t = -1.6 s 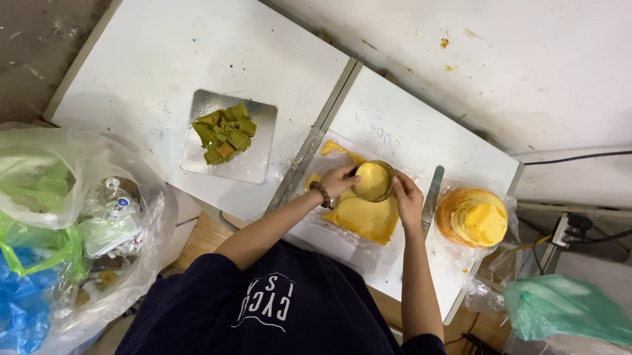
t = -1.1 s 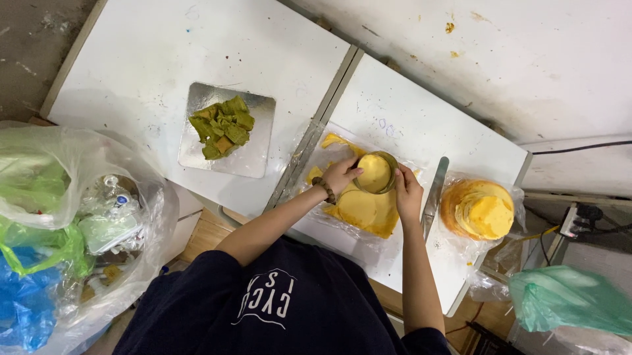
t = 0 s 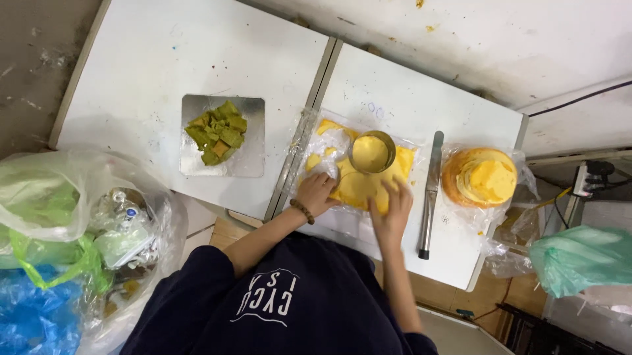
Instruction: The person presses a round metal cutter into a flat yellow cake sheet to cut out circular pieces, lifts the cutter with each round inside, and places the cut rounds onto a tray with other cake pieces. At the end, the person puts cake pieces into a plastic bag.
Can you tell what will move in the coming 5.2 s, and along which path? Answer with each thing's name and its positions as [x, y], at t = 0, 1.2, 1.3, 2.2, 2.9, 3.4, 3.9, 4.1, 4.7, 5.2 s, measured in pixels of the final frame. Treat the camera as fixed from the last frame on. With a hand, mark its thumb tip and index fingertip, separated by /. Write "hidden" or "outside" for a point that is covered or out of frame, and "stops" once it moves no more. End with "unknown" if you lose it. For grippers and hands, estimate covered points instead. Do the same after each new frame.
round metal ring cutter: [372, 152] [422, 170] [423, 169] [382, 151] [370, 158] [371, 156] [370, 157] [371, 158] [374, 156] [377, 154]
round yellow cake disc: hidden [363, 190] [363, 190] [337, 204] stops
left hand: [339, 203]/[333, 186] [354, 192]/[351, 192] [360, 191]/[357, 188] [337, 207]/[322, 183] [356, 160]/[354, 152] [355, 156]/[355, 147] [354, 156]/[354, 147] [355, 158]/[354, 149] [369, 123]/[360, 106] [374, 124]/[371, 116]
right hand: [370, 198]/[384, 182] [429, 190]/[435, 176] [428, 189]/[435, 176] [390, 177]/[387, 174] [387, 164]/[389, 154] [391, 160]/[391, 152] [389, 159]/[389, 153] [389, 160]/[389, 154] [388, 125]/[402, 114] [387, 127]/[392, 118]

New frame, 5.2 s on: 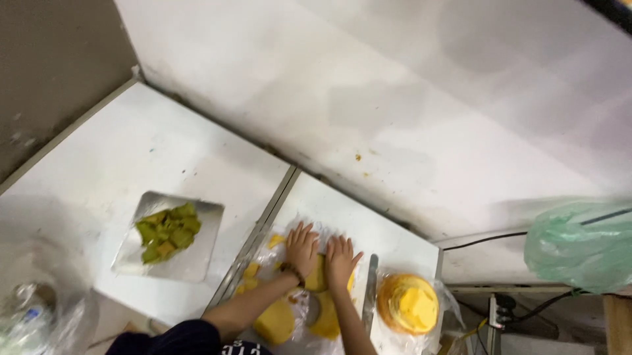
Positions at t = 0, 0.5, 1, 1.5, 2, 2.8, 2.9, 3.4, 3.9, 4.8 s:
round metal ring cutter: [318, 269] [310, 271] [268, 308] [257, 313] [264, 322] [327, 284] [331, 283] [324, 332] [320, 354] [301, 344]
round yellow cake disc: hidden [312, 272] [263, 308] [258, 309] [256, 312] [254, 317] stops
flat yellow cake sheet: [327, 311] [327, 311] [327, 311] [327, 311] [327, 311] [327, 311] [327, 311] [317, 300] [320, 304] [313, 279]
left hand: [318, 241]/[316, 233] [221, 282]/[224, 268] [264, 327]/[265, 322] [274, 324]/[279, 317] [267, 333]/[283, 320] [270, 306]/[277, 301] [281, 297]/[289, 292] [332, 287]/[332, 287] [318, 287]/[331, 294] [245, 294]/[245, 269]
right hand: [330, 245]/[335, 238] [304, 288]/[327, 246] [261, 332]/[291, 278] [239, 339]/[280, 295] [258, 333]/[292, 294] [307, 297]/[358, 279] [312, 293]/[360, 278] outside/[334, 326] outside/[330, 331] outside/[332, 329]

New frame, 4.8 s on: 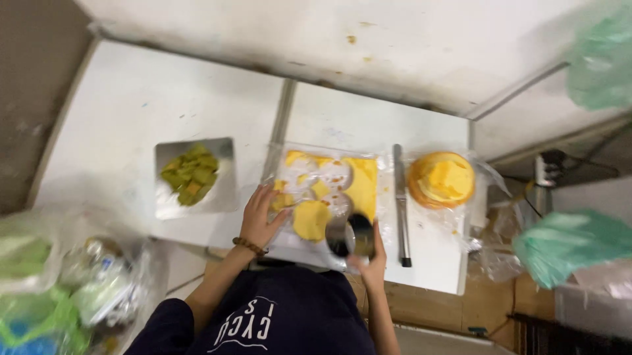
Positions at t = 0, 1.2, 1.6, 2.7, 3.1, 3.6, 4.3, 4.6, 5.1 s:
round metal ring cutter: [351, 237] hidden hidden [275, 156] stops
knife with blue handle: hidden hidden hidden hidden [352, 176] [346, 175] [353, 177] [354, 177] [361, 194]
left hand: [287, 212]/[279, 192] [369, 245]/[373, 236] [416, 301]/[424, 288] [381, 290]/[387, 274] [329, 226]/[329, 209] [358, 212]/[344, 181] [347, 204]/[341, 183] [340, 206]/[340, 183] [340, 215]/[345, 195]
right hand: [344, 257]/[377, 220] [466, 331]/[473, 327] outside unknown

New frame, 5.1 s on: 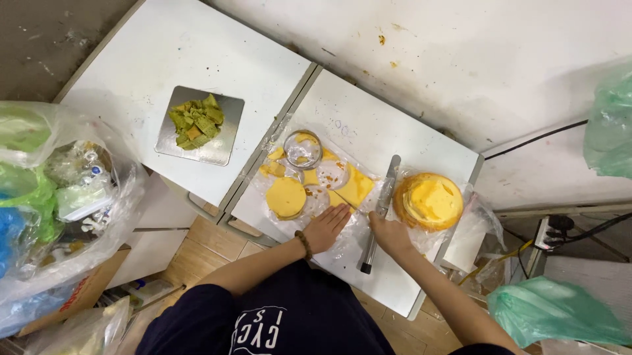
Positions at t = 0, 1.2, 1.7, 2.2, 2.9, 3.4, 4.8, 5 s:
round metal ring cutter: [302, 150] [302, 150] [302, 150] [302, 150] [302, 150] [302, 150] [296, 144] [313, 161]
knife with blue handle: [363, 214] [393, 250] [399, 251] [390, 261] stops
long metal spatula: [381, 211] [381, 211] [381, 211] [381, 211] [381, 211] [381, 211] [352, 194] [341, 181]
flat yellow cake sheet: [354, 186] [354, 186] [354, 186] [344, 205] [370, 195] [343, 202] [339, 185] [339, 185]
yellow cake slab offcut: hidden [337, 208] [341, 207] [318, 245] [331, 222] [334, 229] [319, 206] [319, 206]
left hand: [338, 228]/[348, 210] [337, 231]/[327, 184] [343, 221]/[326, 183] [331, 245]/[300, 211] [343, 221]/[315, 202] [343, 246]/[325, 205] [293, 170]/[306, 121] [303, 187]/[318, 134]
right hand: [371, 223]/[375, 219] [393, 264]/[400, 259] [386, 250]/[395, 239] [358, 206]/[340, 192] [365, 194]/[383, 184] [342, 208]/[359, 191] [351, 261]/[358, 253] [348, 262]/[354, 255]

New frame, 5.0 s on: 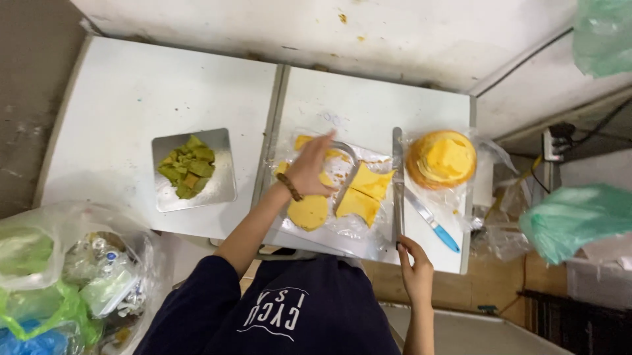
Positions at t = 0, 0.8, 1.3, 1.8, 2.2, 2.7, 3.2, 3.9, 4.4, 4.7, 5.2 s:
round metal ring cutter: [336, 164] [368, 199] [368, 203] [369, 203] [367, 207] stops
flat yellow cake sheet: [371, 181] [371, 181] [371, 181] [371, 181] [371, 181] [371, 181] [371, 181] [381, 186] [387, 189] [387, 187] hidden
left hand: [332, 191]/[331, 134] [353, 185]/[352, 192] [354, 190]/[354, 192] [373, 165]/[358, 148] [363, 168]/[357, 157] [354, 191]/[351, 193] [355, 193]/[355, 189] [406, 183]/[385, 186] [387, 204]/[379, 195] [390, 199]/[381, 195] [384, 182]/[386, 175]
right hand: [401, 246]/[402, 237] [395, 204]/[389, 201] [387, 209]/[382, 208] [394, 172]/[394, 164] [387, 180]/[394, 173] [386, 204]/[390, 192] [385, 203]/[388, 193] [363, 222]/[377, 217] [358, 223]/[374, 215] [385, 209]/[397, 195] [386, 185]/[392, 173]

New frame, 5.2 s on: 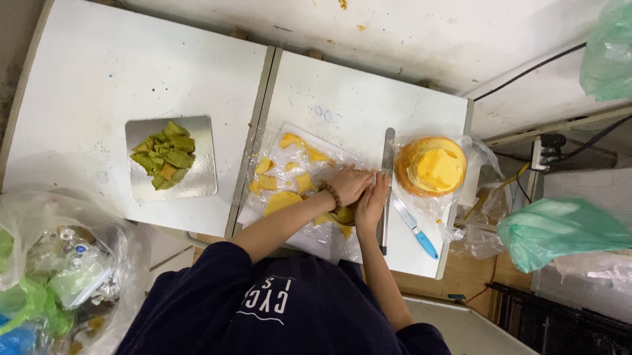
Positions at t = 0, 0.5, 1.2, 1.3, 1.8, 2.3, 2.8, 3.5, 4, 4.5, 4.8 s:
round metal ring cutter: [350, 205] [349, 206] [345, 199] [345, 198] [385, 191] [415, 249] [414, 248] [411, 248] [333, 211] [334, 213] [354, 218]
flat yellow cake sheet: hidden hidden [342, 180] [342, 180] [342, 180] [359, 190] hidden hidden hidden hidden hidden
yellow cake slab offcut: [337, 219] [337, 219] [337, 219] [337, 219] [337, 219] [337, 219] [339, 222] [346, 151] [329, 156] stops
cake round of two halves: hidden hidden [348, 196] [351, 195] [370, 195] [401, 249] [401, 247] [394, 245] [331, 210] [337, 203] hidden
left hand: [369, 182]/[372, 174] [368, 183]/[373, 172] [311, 237]/[312, 227] [327, 259]/[332, 238] [334, 209]/[333, 192] [347, 178]/[349, 177] [340, 224]/[340, 220] [342, 154]/[343, 149] [324, 195]/[324, 185] [353, 216]/[355, 210] [346, 222]/[351, 214]
right hand: [371, 186]/[378, 174] [369, 186]/[379, 171] [338, 216]/[355, 177] [339, 214]/[358, 174] [402, 199]/[397, 174] [435, 264]/[423, 223] [439, 270]/[427, 229] [433, 269]/[423, 231] [321, 226]/[352, 189] [321, 232]/[357, 193] [333, 242]/[375, 197]

